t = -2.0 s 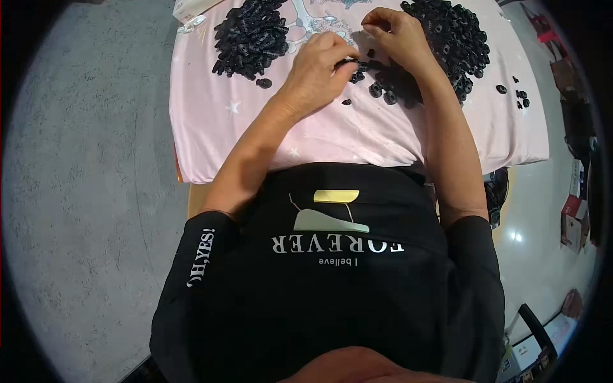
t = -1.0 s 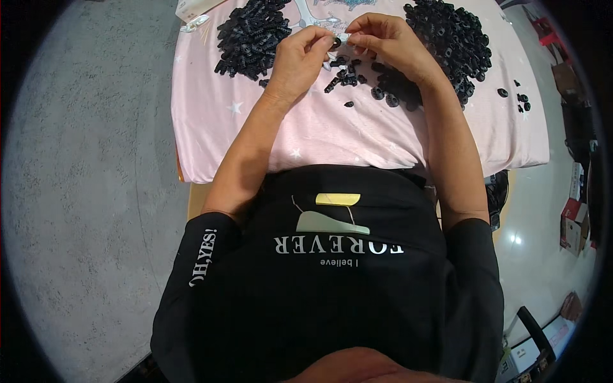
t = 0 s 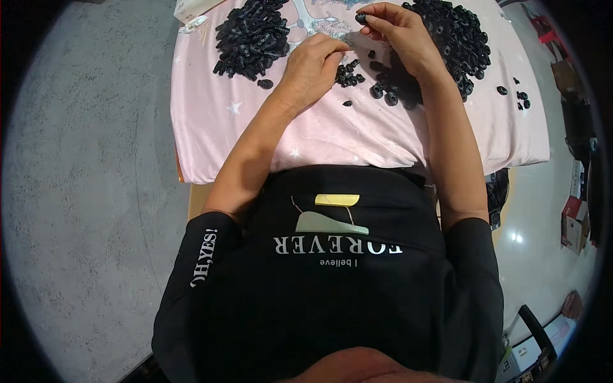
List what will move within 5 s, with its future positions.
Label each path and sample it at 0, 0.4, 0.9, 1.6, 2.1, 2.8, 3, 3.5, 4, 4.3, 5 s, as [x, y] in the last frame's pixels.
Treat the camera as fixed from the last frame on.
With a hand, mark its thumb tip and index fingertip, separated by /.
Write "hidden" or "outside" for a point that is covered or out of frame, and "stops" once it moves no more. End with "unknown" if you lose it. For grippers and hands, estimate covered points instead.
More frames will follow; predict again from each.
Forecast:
black oval plastic shell: [361, 19] [364, 18] [366, 18] [365, 19] [359, 24] [352, 29] [352, 31] [357, 26] [352, 31] [348, 35] [343, 37]
left hand: [341, 55]/[347, 50] [330, 48]/[342, 39] [336, 47]/[344, 41] [330, 48]/[338, 42] [332, 53]/[332, 47] [334, 41]/[335, 34] [336, 41]/[340, 33] [337, 43]/[341, 40] [332, 39]/[334, 30] stops
right hand: [366, 18]/[359, 18] [367, 17]/[361, 17] [368, 16]/[363, 17] [367, 16]/[362, 17] [365, 22]/[356, 17] [360, 25]/[346, 22] [359, 27]/[346, 24] [356, 28]/[349, 22] [353, 37]/[347, 24] [351, 40]/[343, 29] [348, 40]/[341, 32]

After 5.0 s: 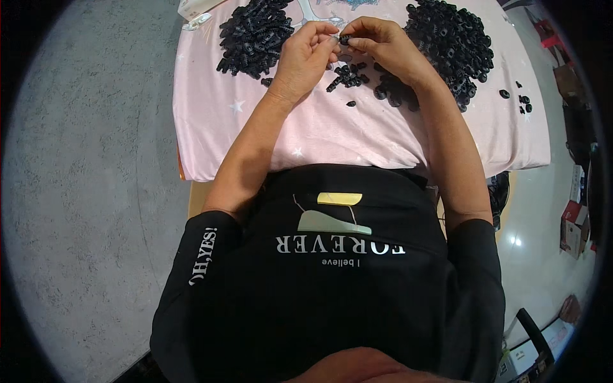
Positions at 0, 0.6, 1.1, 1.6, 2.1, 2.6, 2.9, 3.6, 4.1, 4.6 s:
black oval plastic shell: [345, 39] [348, 34] [359, 28] [354, 32] [347, 39] [345, 41] [344, 41] [344, 38] stops
small black plastic insert: hidden hidden hidden [341, 53] [336, 40] [339, 42] [339, 41] [336, 38] stops
left hand: [334, 42]/[338, 34] [333, 41]/[335, 38] [342, 67]/[340, 63] [338, 59]/[337, 55] [334, 41]/[337, 36] [337, 45]/[338, 41] [335, 45]/[336, 41] [332, 43]/[334, 38] stops
right hand: [350, 42]/[343, 34] [353, 36]/[346, 32] [362, 30]/[356, 25] [359, 32]/[351, 28] [353, 37]/[344, 36] [351, 38]/[344, 36] [351, 39]/[344, 36] [350, 37]/[342, 34] [348, 38]/[340, 34] [346, 34]/[336, 31]

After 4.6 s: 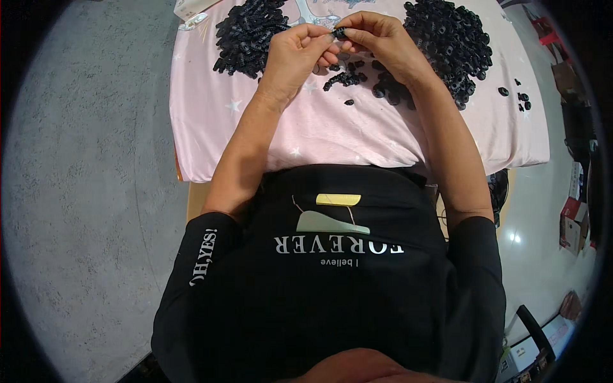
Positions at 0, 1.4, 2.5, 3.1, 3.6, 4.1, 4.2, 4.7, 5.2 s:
left hand: [330, 38]/[334, 37] [330, 39]/[335, 39] [329, 37]/[333, 37] [327, 42]/[332, 59] [328, 42]/[331, 57] [327, 41]/[333, 53] [327, 42]/[331, 52] [333, 44]/[333, 27] [341, 52]/[345, 29]

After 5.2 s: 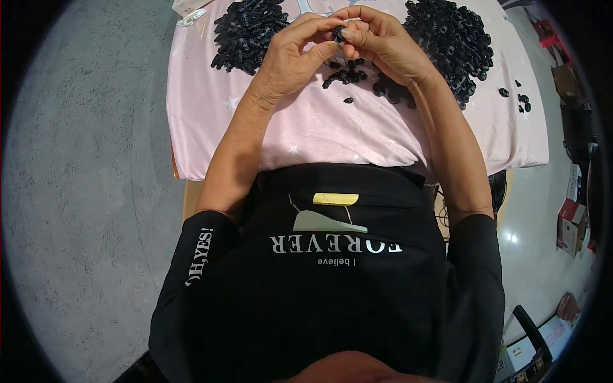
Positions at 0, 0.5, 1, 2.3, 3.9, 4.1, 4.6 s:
black oval plastic shell: [339, 34] [284, 7] hidden hidden hidden hidden hidden
left hand: [343, 48]/[347, 25] [285, 14]/[288, 5] [255, 24]/[245, 15] [341, 54]/[341, 47] [336, 21]/[337, 18] [329, 35]/[333, 31] [340, 39]/[341, 35]
right hand: [344, 27]/[333, 20] [363, 11]/[354, 6] [378, 7]/[370, 7] [373, 43]/[370, 34] [374, 2]/[370, 3] outside unknown

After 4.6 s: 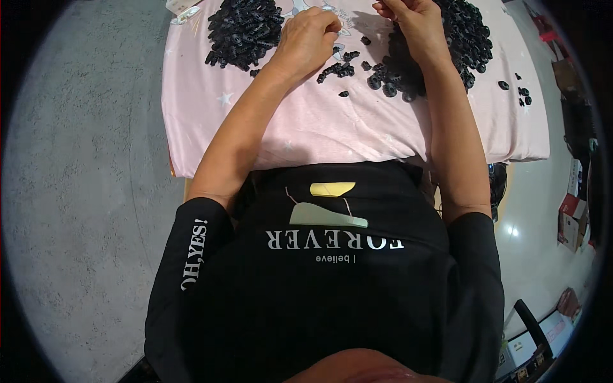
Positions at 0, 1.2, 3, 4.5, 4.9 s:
small black plastic insert: [336, 50] [336, 50] [336, 50] [334, 40] [335, 22]
left hand: [335, 33]/[336, 28] [325, 22]/[333, 16] [330, 18]/[333, 18] [331, 43]/[329, 38] [330, 25]/[335, 19]

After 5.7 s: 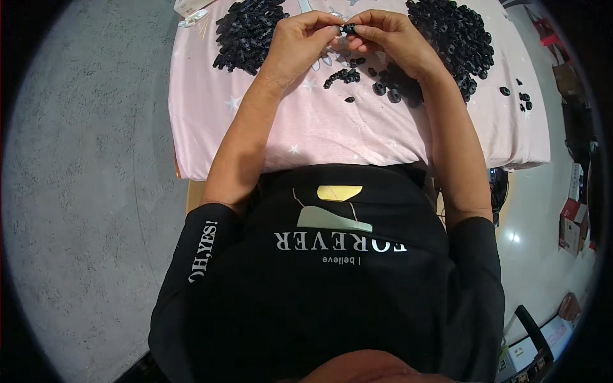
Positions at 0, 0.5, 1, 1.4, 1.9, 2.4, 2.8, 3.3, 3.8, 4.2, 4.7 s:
left hand: [337, 29]/[343, 24] [337, 29]/[344, 24] [336, 33]/[343, 33] [339, 32]/[344, 34] [339, 27]/[341, 31] [336, 30]/[341, 33] [335, 28]/[340, 33] [337, 34]/[342, 38] [337, 35]/[344, 40] [336, 36]/[343, 40] [332, 31]/[338, 36]

